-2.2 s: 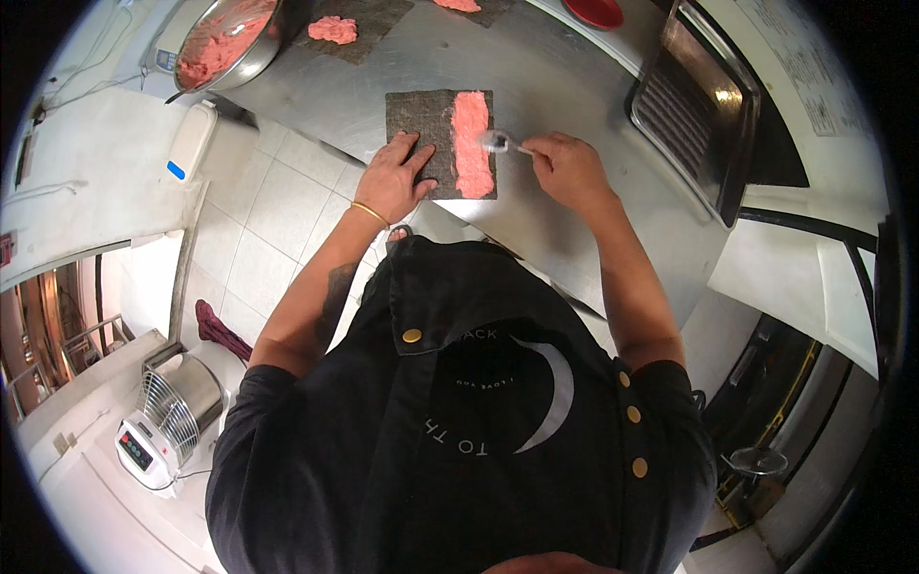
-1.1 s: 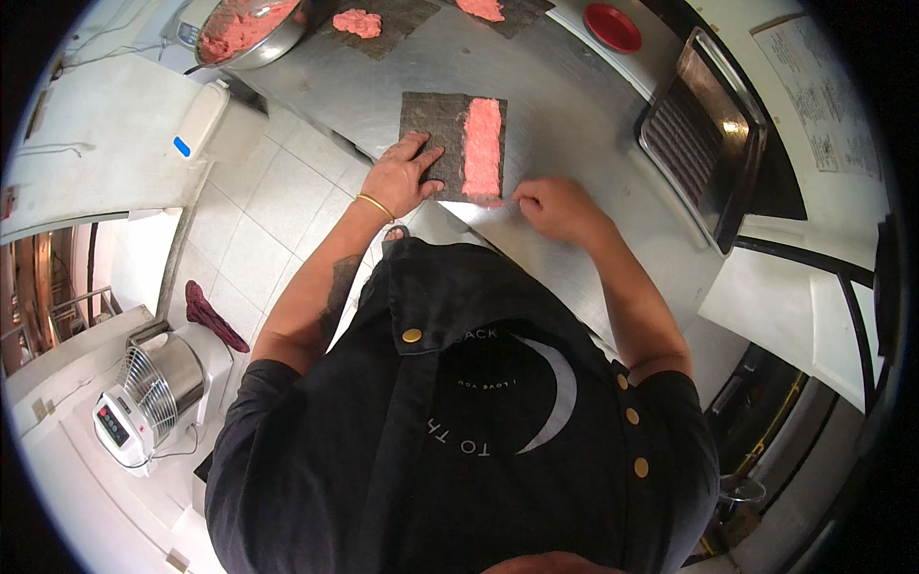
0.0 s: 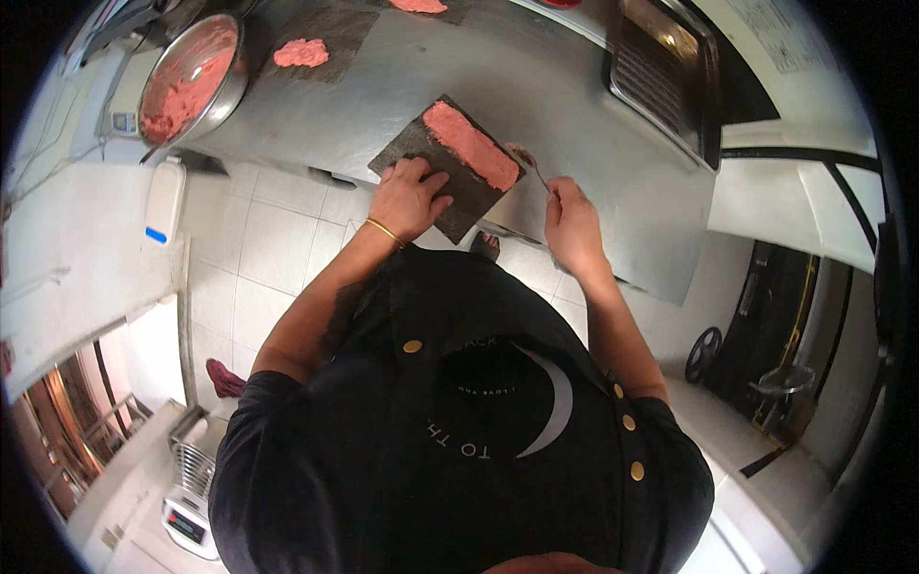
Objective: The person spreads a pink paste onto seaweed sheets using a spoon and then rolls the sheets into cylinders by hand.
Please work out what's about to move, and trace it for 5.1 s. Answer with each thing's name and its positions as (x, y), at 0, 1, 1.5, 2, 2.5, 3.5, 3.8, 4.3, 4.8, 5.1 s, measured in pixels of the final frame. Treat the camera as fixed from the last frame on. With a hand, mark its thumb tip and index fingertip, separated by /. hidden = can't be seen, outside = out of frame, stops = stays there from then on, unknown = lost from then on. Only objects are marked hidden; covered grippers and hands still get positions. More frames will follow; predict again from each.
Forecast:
metal spoon: (536, 169) (527, 218) (482, 164) (516, 196) (549, 215) (459, 132) (495, 184) (484, 165) (495, 198) (495, 194)
seaweed sheet with a strip of pink paste: (448, 166) (453, 163) (453, 163) (453, 163) (447, 162) (424, 153) stops
left hand: (449, 201)/(446, 176) (441, 204)/(451, 177) (441, 204)/(451, 177) (440, 204)/(449, 176) (440, 198)/(444, 173) (415, 179)/(408, 154) (418, 181)/(411, 155) (417, 182)/(411, 156) (416, 181)/(410, 156) (411, 172)/(405, 148)
right hand: (550, 196)/(549, 189) (535, 240)/(536, 237) (501, 201)/(497, 175) (524, 226)/(523, 218) (555, 243)/(560, 229) (479, 131)/(473, 130) (511, 175)/(507, 174) (509, 167)/(504, 169) (511, 187)/(508, 188) (513, 183)/(509, 184)

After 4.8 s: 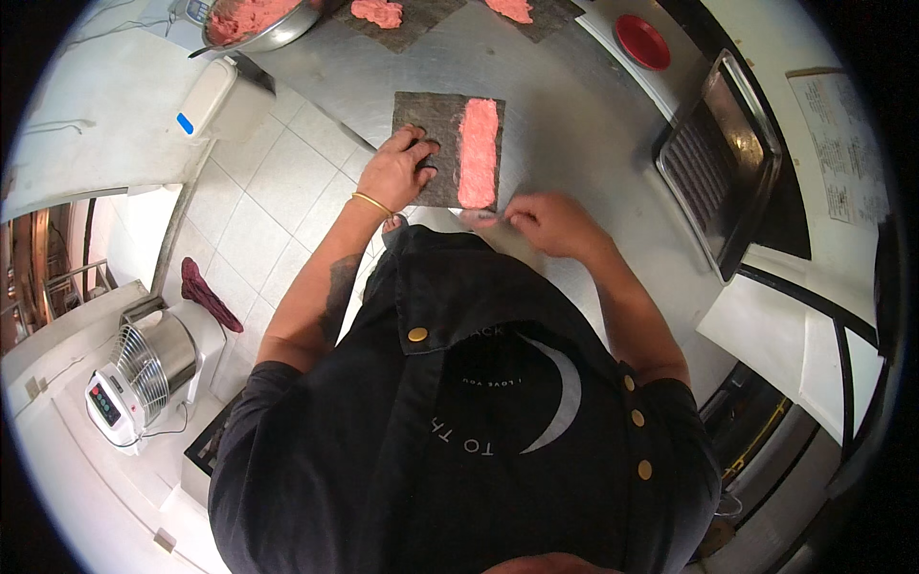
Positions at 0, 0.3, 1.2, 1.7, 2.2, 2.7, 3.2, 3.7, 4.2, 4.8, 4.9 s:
metal spoon: (497, 218) (498, 215) (495, 112) (501, 102) (496, 145) (507, 101) (502, 100) (503, 186) (498, 196) (510, 127) (517, 99)
left hand: (431, 173)/(435, 147) (429, 163)/(433, 138) (432, 139)/(435, 107) unknown
right hand: (516, 214)/(513, 214) (519, 211)/(516, 211) (518, 120)/(514, 115) (524, 113)/(517, 107) (522, 141)/(511, 138) (526, 115)/(515, 107) (525, 103)/(521, 102) (524, 176)/(523, 179) (518, 188)/(514, 187) (533, 129)/(527, 124) (535, 113)/(530, 107)

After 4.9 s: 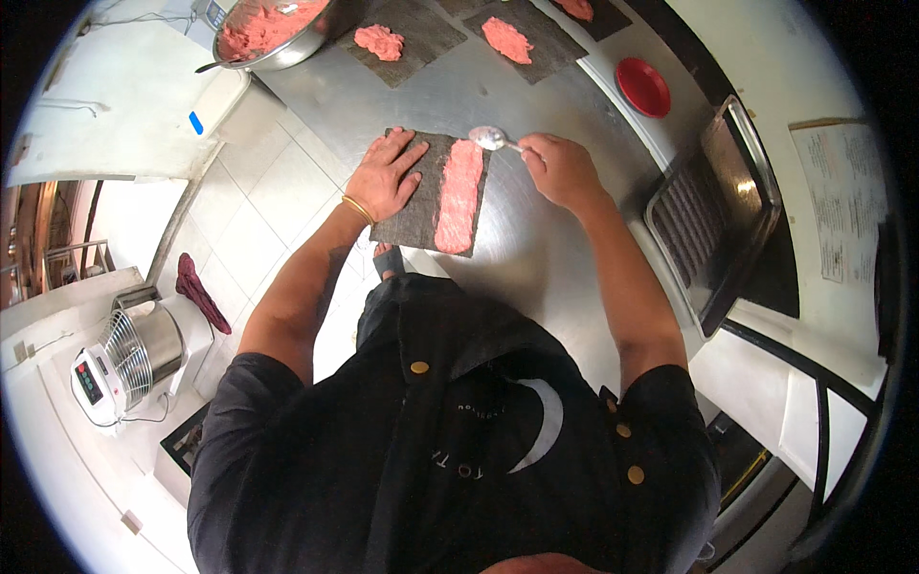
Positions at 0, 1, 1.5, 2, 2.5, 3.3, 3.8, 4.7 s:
metal spoon: (507, 143) (479, 183) (498, 118) (578, 208) (516, 231) (485, 225) (503, 220) (450, 234)
seaweed sheet with a strip of pink paste: (429, 191) (429, 191) (429, 191) (493, 179) stops
left hand: (416, 175)/(424, 143) (415, 179)/(426, 147) (415, 179)/(426, 145) (498, 145)/(504, 117) (433, 266)/(439, 224) (431, 256)/(445, 223) (428, 259)/(448, 223) (417, 264)/(450, 223)
right hand: (523, 160)/(519, 152) (506, 172)/(498, 169) (493, 152)/(513, 122) (550, 232)/(592, 209) (534, 257)/(526, 244) (508, 248)/(503, 230) (504, 259)/(504, 232) (456, 255)/(459, 241)

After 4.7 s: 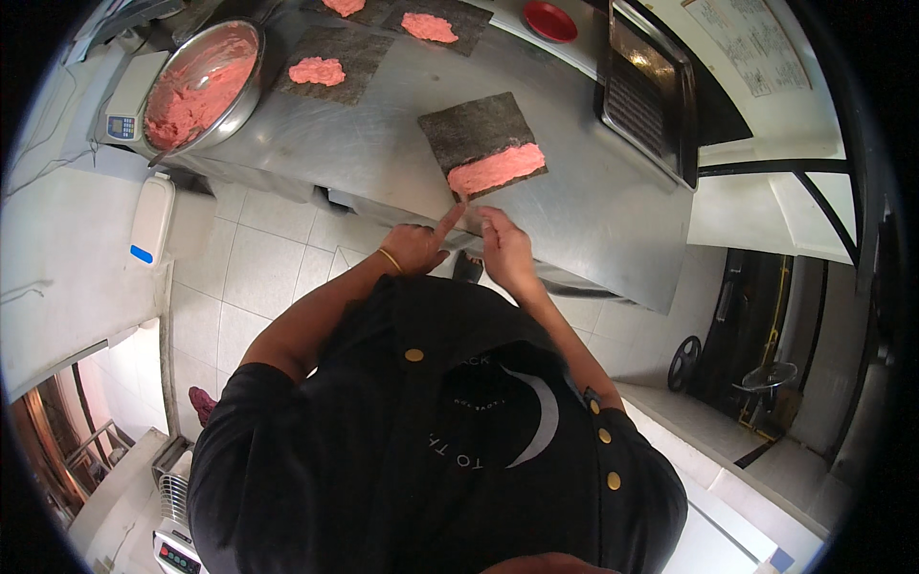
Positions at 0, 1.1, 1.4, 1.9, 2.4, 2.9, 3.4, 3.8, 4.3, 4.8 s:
metal spoon: (470, 208) (493, 190) (535, 174) (552, 173) (523, 180) (513, 188) (507, 182) (522, 175) (505, 178) (533, 172)
left hand: (444, 256)/(456, 203) (442, 257)/(454, 203) (440, 254)/(450, 203) (435, 258)/(437, 204) (432, 259)/(432, 205) (428, 258)/(430, 203) (443, 255)/(446, 201) stops
right hand: (486, 222)/(480, 210) (501, 211)/(495, 196) (533, 198)/(530, 183) (561, 195)/(555, 185) (548, 199)/(540, 188) (537, 205)/(523, 193) (528, 211)/(517, 190) (538, 205)/(530, 184) (524, 206)/(515, 186) (544, 200)/(537, 177)

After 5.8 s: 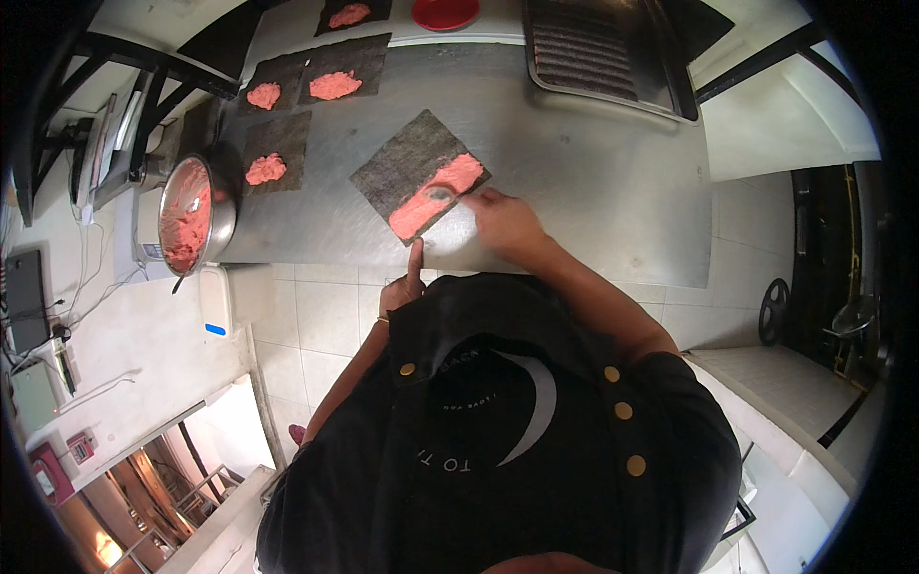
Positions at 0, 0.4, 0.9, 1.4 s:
metal spoon: (457, 197) (452, 190) (452, 206) (490, 181)
right hand: (486, 212)/(470, 195) (488, 204)/(467, 189) (485, 207)/(462, 201) (531, 196)/(510, 183)

